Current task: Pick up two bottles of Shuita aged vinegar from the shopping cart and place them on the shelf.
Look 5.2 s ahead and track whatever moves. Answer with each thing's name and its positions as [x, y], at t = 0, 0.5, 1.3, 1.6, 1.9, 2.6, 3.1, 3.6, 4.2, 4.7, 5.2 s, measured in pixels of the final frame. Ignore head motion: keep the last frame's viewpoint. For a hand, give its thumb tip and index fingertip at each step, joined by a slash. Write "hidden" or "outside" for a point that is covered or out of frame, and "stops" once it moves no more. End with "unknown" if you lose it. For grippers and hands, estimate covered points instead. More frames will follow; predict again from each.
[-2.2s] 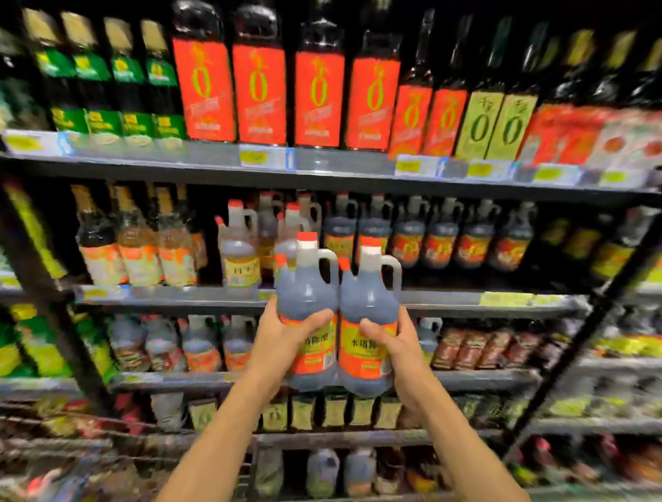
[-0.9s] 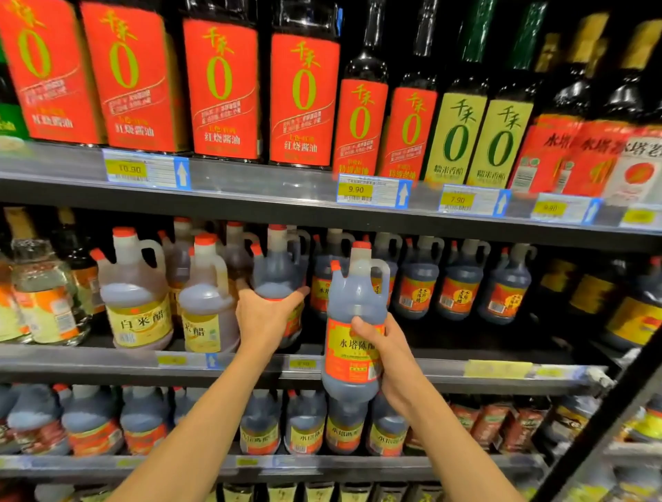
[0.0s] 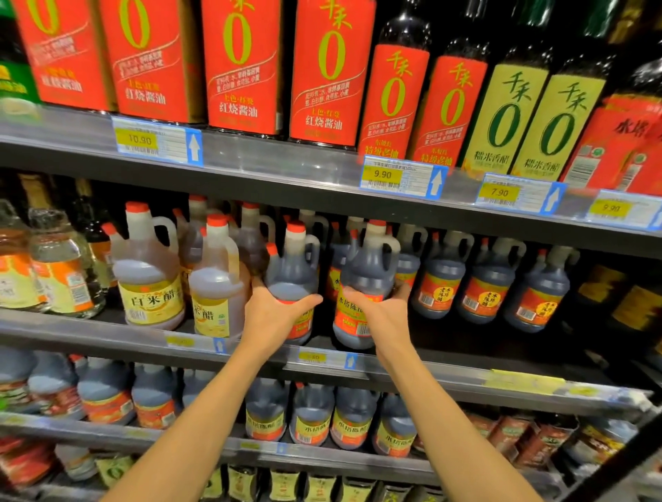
dark vinegar jug with orange-yellow label: [366, 289] [361, 295] [353, 300] stops
left hand: [321, 296]/[284, 293] [321, 296]/[277, 293] [239, 410]/[238, 349] [26, 481]/[32, 404] outside outside outside outside outside outside outside
right hand: [343, 290]/[376, 275] [336, 304]/[354, 303] [276, 414]/[318, 373] [79, 485]/[152, 398] outside outside outside outside outside outside outside

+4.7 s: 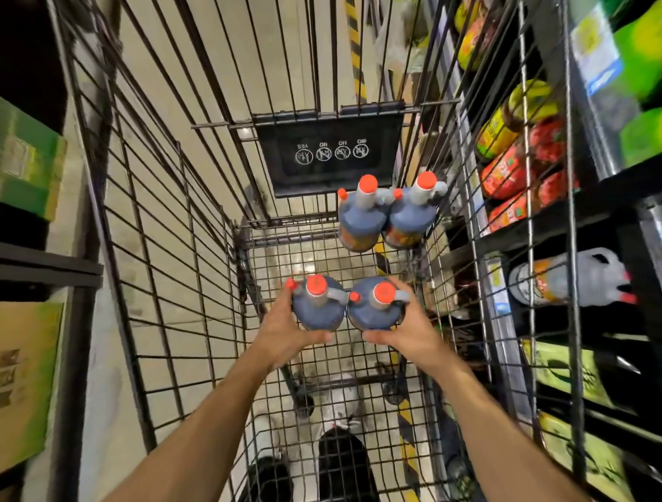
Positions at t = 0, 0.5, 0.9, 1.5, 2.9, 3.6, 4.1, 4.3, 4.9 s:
aged vinegar jug with round yellow emblem: [318, 304] [328, 305] [335, 313] hidden hidden hidden hidden hidden hidden
aged vinegar jug with round yellow emblem: [375, 305] [386, 306] [418, 338] hidden hidden hidden hidden hidden hidden
left hand: [333, 340]/[304, 289] [341, 343]/[315, 288] [366, 359]/[322, 264] unknown
right hand: [370, 341]/[385, 285] [370, 341]/[386, 291] [384, 373]/[419, 308] unknown

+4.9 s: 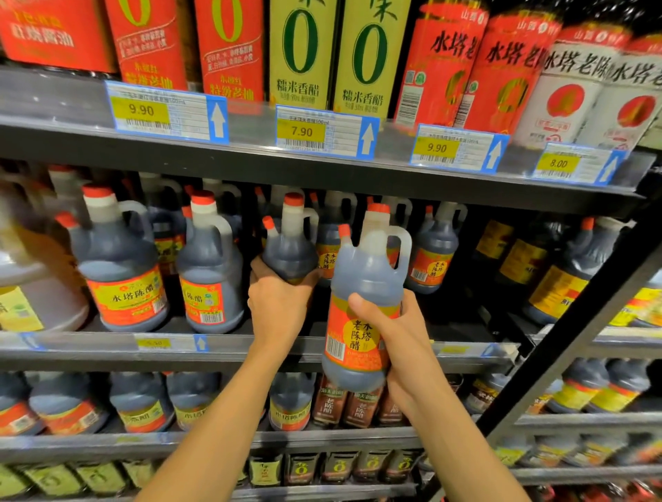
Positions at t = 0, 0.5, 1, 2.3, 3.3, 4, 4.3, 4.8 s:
aged vinegar jug with round yellow emblem: [363, 305] [347, 275] [346, 281] [337, 283] stops
left hand: [321, 269]/[269, 261] [315, 260]/[272, 260] [310, 268]/[272, 263] [191, 435]/[179, 366] outside outside outside outside
right hand: [346, 305]/[368, 284] [333, 276]/[355, 256] [326, 295]/[355, 265] [283, 414]/[303, 344] outside outside outside outside

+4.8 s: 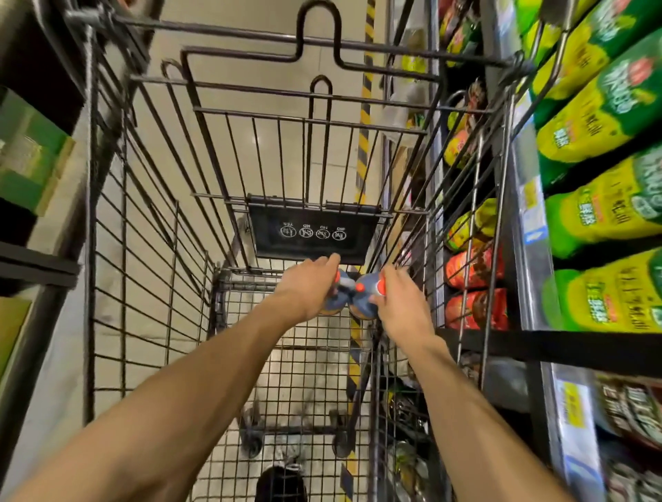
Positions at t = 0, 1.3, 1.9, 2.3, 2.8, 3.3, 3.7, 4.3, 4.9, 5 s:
aged vinegar jug with round yellow emblem: [336, 291] [277, 343] [262, 352] [125, 411] hidden hidden hidden hidden hidden hidden
aged vinegar jug with round yellow emblem: [369, 295] [327, 346] [325, 366] [325, 420] hidden hidden hidden hidden hidden hidden
left hand: [334, 296]/[332, 269] [285, 381]/[268, 322] [281, 390]/[256, 340] [169, 490]/[176, 331] unknown
right hand: [373, 296]/[383, 275] [324, 388]/[334, 330] [306, 411]/[332, 349] [288, 466]/[353, 372] unknown

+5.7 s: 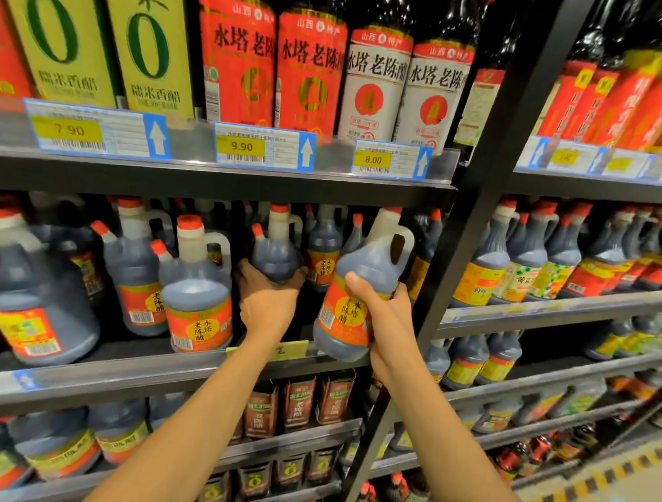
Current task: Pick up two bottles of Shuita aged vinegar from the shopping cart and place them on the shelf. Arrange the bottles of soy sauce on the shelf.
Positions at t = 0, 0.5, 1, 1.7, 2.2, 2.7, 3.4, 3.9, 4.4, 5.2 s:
aged vinegar jug with round yellow emblem: [277, 259] [277, 259] [276, 260] [283, 279] [283, 279] [283, 279] hidden hidden hidden hidden
aged vinegar jug with round yellow emblem: [359, 291] [351, 271] [348, 272] [349, 278] [349, 278] [349, 278] hidden hidden hidden hidden
left hand: [303, 266]/[250, 263] [303, 266]/[243, 258] [301, 270]/[250, 261] [310, 400]/[273, 361] outside/[310, 491] outside outside outside outside outside/[634, 246]
right hand: [345, 281]/[369, 270] [323, 263]/[367, 264] [322, 274]/[361, 266] [338, 364]/[350, 321] outside/[433, 448] outside outside outside outside outside

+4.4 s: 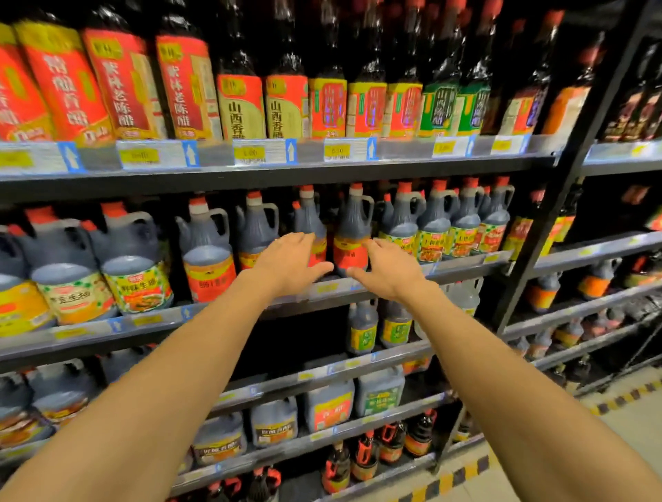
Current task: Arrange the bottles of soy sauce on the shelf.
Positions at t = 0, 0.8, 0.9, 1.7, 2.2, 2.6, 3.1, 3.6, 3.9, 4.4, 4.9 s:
left hand: [330, 264]/[311, 234] [322, 244]/[293, 234] [319, 240]/[286, 231] [327, 237]/[286, 231] [324, 247]/[291, 233] [325, 246]/[286, 233] [334, 242]/[288, 242] [330, 243]/[293, 241] [329, 246]/[297, 241] [331, 249]/[302, 243] [331, 250]/[303, 242]
right hand: [348, 267]/[365, 241] [351, 232]/[366, 219] [348, 231]/[365, 215] [337, 229]/[360, 207] [340, 232]/[358, 208] [340, 235]/[363, 209] [346, 238]/[372, 225] [346, 239]/[362, 232] stops

